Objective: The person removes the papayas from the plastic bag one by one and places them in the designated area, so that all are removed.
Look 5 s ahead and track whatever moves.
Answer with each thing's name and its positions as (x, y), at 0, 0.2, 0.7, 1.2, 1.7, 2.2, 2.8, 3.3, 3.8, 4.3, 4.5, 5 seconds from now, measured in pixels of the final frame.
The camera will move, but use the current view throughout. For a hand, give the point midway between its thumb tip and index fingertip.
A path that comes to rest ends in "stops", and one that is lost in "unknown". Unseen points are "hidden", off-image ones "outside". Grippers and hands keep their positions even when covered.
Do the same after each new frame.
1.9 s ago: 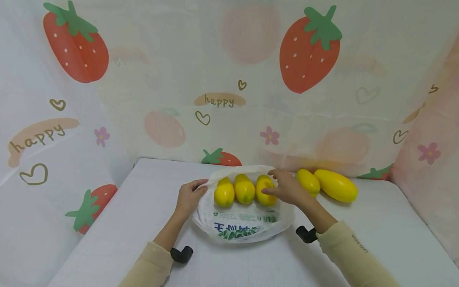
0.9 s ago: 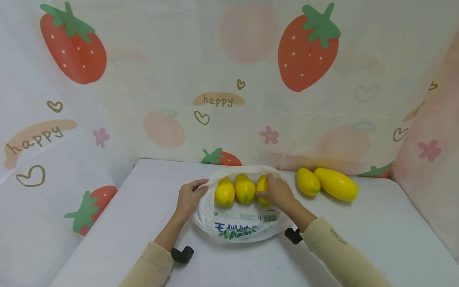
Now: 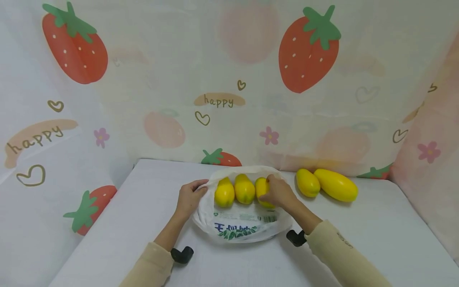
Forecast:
yellow papaya: (265, 193) (266, 192) (267, 189) (277, 182) (291, 173) (304, 164) (322, 162) (336, 166) (353, 170) (366, 176) (368, 179) (370, 186)
right hand: (259, 186) (260, 186) (262, 183) (271, 177) (285, 170) (297, 161) (314, 159) (326, 162) (342, 167) (355, 172) (357, 175) (359, 182)

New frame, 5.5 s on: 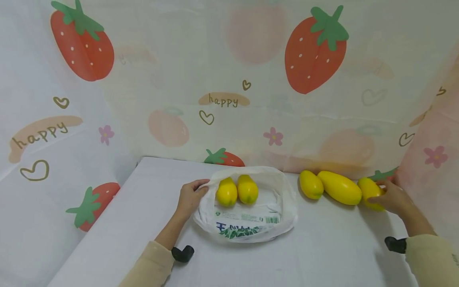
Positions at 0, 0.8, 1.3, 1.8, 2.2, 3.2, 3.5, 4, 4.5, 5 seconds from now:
right hand: (360, 189) (360, 192) (360, 191) (357, 182) (341, 171) (294, 170) (281, 170) (265, 176) (253, 181) (247, 185)

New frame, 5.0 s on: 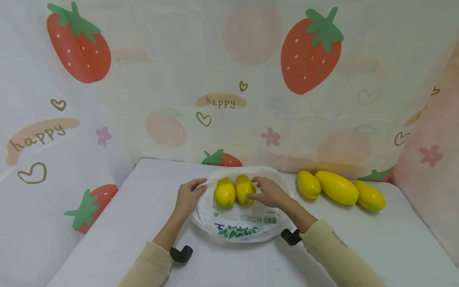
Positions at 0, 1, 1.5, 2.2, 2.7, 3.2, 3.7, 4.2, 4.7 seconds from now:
yellow papaya: (245, 190) (244, 190) (244, 191) (249, 192) (254, 191) (262, 185) (271, 179) (282, 175) (291, 176)
right hand: (245, 186) (240, 182) (241, 184) (245, 185) (250, 184) (257, 179) (266, 173) (277, 170) (284, 170)

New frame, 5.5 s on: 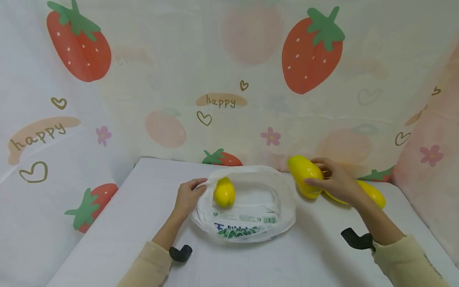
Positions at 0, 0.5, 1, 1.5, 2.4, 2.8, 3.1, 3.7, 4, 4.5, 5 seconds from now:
yellow papaya: (306, 174) (313, 175) (321, 180) (326, 185) (333, 195) (336, 201) (338, 204) (335, 207) stops
right hand: (299, 169) (306, 171) (314, 175) (318, 179) (325, 190) (327, 194) (328, 197) (326, 202) stops

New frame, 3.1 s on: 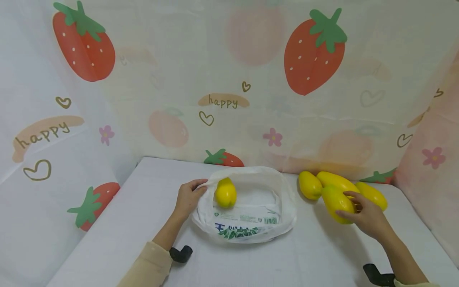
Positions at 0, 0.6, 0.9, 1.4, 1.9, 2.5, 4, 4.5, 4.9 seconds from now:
right hand: (330, 198) (327, 203) (327, 205) (324, 205) (324, 205) (315, 200) (251, 186) (238, 187) (232, 189)

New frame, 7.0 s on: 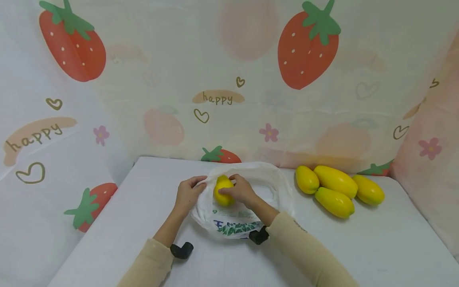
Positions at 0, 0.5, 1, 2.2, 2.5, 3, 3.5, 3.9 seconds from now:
yellow papaya: (224, 191) (228, 192) (232, 192) (248, 185) (256, 184) (270, 181) (284, 179) (295, 179)
right hand: (223, 182) (225, 184) (229, 185) (243, 179) (251, 178) (264, 175) (277, 174) (287, 173)

